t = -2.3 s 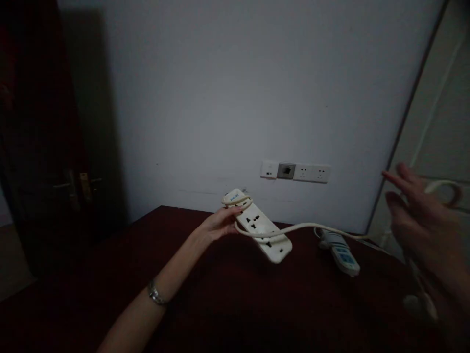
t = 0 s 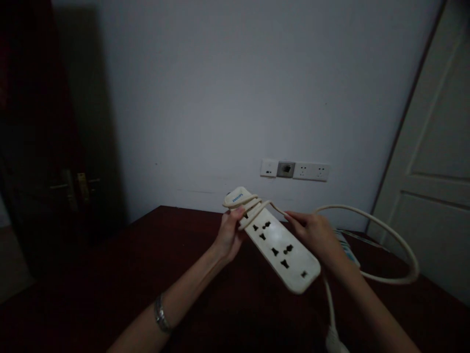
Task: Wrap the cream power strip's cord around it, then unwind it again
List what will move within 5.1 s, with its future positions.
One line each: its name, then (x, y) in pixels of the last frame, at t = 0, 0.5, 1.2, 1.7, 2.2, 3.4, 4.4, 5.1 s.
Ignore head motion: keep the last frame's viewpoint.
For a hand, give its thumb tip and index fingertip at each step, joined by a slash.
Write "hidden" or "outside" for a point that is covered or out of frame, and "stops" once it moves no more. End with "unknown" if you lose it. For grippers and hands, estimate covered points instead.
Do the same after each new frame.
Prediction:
cream power strip with cord: (268, 236) (246, 216) (234, 202) (268, 248) (277, 236) (259, 220) (274, 233) (267, 229)
left hand: (244, 205)/(251, 201) (225, 195)/(234, 192) (224, 192)/(218, 187) (262, 225)/(263, 208) (250, 206)/(262, 202) (258, 220)/(256, 206) (272, 231)/(272, 207) (262, 229)/(266, 209)
right hand: (288, 217)/(282, 215) (256, 243)/(246, 235) (257, 260)/(245, 242) (301, 220)/(289, 209) (288, 208)/(287, 220) (285, 223)/(282, 223) (303, 204)/(302, 206) (276, 206)/(263, 213)

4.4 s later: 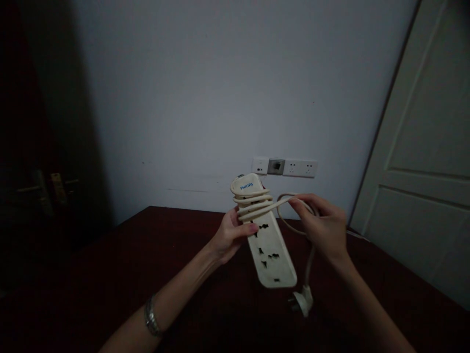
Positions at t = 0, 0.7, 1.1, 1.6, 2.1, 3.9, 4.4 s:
cream power strip with cord: (263, 229) (255, 227) (256, 224) (261, 236) (248, 231) (239, 221) (256, 241)
left hand: (260, 228)/(261, 204) (250, 227)/(255, 206) (253, 230)/(252, 205) (232, 262)/(257, 202) (227, 216)/(247, 197) (241, 216)/(240, 209) (241, 221)/(258, 214)
right hand: (291, 200)/(289, 202) (264, 203)/(252, 210) (265, 203)/(244, 228) (268, 209)/(246, 237) (251, 211)/(225, 241) (347, 211)/(335, 207) (326, 189)/(321, 200)

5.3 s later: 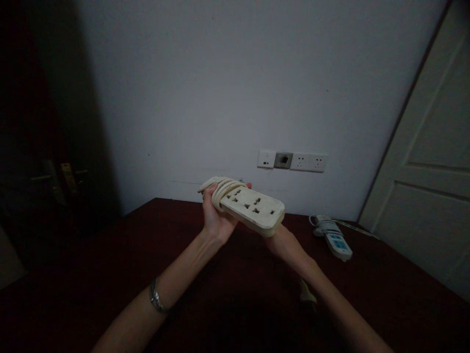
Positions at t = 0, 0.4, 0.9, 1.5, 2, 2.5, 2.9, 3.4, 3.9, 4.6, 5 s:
cream power strip with cord: (241, 201) (234, 197) (241, 206) (247, 211) (255, 224) (261, 231) (259, 236) (260, 228) (251, 215) (239, 209) (234, 210)
left hand: (218, 183)/(235, 182) (220, 184)/(231, 183) (241, 200)/(243, 192) (250, 210)/(250, 203) (248, 209)/(257, 209) (247, 210)/(262, 207) (246, 212)/(262, 207) (240, 202)/(253, 201) (231, 194)/(241, 196) (224, 193)/(229, 196) (225, 195)/(227, 197)
right hand: (256, 229)/(255, 231) (235, 244)/(242, 253) (234, 247)/(244, 259) (244, 247)/(249, 253) (267, 236)/(274, 239) (276, 226)/(281, 226) (276, 226)/(279, 226) (271, 214)/(271, 219) (258, 230)/(258, 203) (242, 243)/(238, 230) (235, 244)/(240, 241)

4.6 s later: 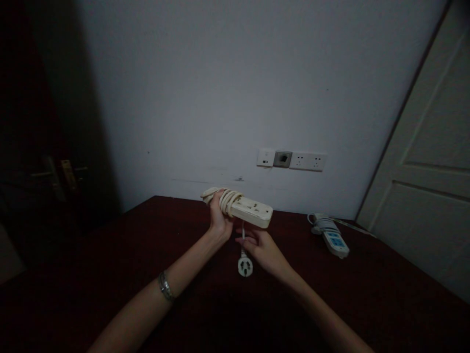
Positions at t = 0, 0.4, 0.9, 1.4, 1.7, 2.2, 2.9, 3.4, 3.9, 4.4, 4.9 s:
cream power strip with cord: (238, 206) (234, 207) (230, 205) (238, 209) (237, 208) (236, 206) (242, 206) (241, 212) (240, 213) (243, 215) (250, 213)
left hand: (224, 190)/(228, 193) (224, 192)/(227, 194) (219, 192)/(221, 195) (234, 200)/(234, 201) (233, 200)/(230, 194) (236, 201)/(229, 192) (247, 211)/(235, 191) (249, 218)/(236, 195) (249, 217)/(240, 197) (254, 222)/(245, 196) (248, 209)/(257, 206)
right hand: (241, 240)/(237, 226) (234, 240)/(239, 237) (237, 241)/(246, 227) (242, 231)/(256, 212) (250, 223)/(266, 216) (256, 219)/(263, 205) (272, 206)/(269, 198) (271, 209)/(267, 198) (272, 209)/(267, 200) (273, 216)/(265, 204) (274, 219)/(265, 210)

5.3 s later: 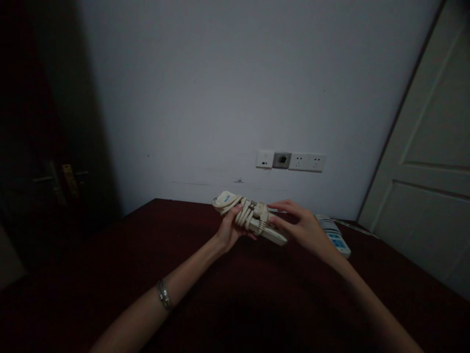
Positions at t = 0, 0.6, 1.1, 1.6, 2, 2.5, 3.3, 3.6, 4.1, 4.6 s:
cream power strip with cord: (249, 217) (252, 220) (252, 223) (252, 229) (254, 228) (251, 226) (306, 204) (368, 222) (360, 236) (359, 238)
left hand: (242, 206)/(253, 207) (245, 206)/(256, 211) (248, 220)/(253, 218) (249, 223)/(253, 226) (253, 246)/(256, 227) (255, 240)/(251, 229) (242, 236)/(242, 228) (241, 238)/(242, 231) (241, 240)/(242, 234) (240, 241)/(243, 236)
right hand: (270, 219)/(266, 210) (252, 235)/(257, 213) (250, 246)/(262, 217) (251, 250)/(260, 224) (254, 240)/(262, 225) (253, 243)/(258, 223) (306, 215)/(315, 211) (363, 232)/(379, 234) (354, 245)/(370, 249) (351, 244)/(367, 246)

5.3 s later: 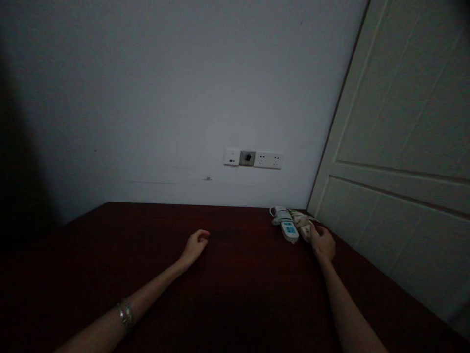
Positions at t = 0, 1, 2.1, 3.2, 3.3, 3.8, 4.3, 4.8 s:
white and blue power strip: (286, 225) (286, 225) (286, 225) (286, 225) (286, 225) (286, 225) (286, 223) (254, 199)
left hand: (205, 242)/(209, 236) (186, 234)/(186, 232) (185, 235)/(186, 231) (184, 235)/(187, 231) (184, 235)/(186, 231) (184, 234)/(186, 231) (184, 235)/(187, 232) (202, 206)/(201, 207)
right hand: (312, 227)/(317, 228) (231, 243)/(229, 238) (233, 243)/(230, 238) (234, 242)/(231, 236) (241, 234)/(240, 228) (284, 230)/(296, 226) (285, 230)/(295, 229) (256, 209)/(264, 199)

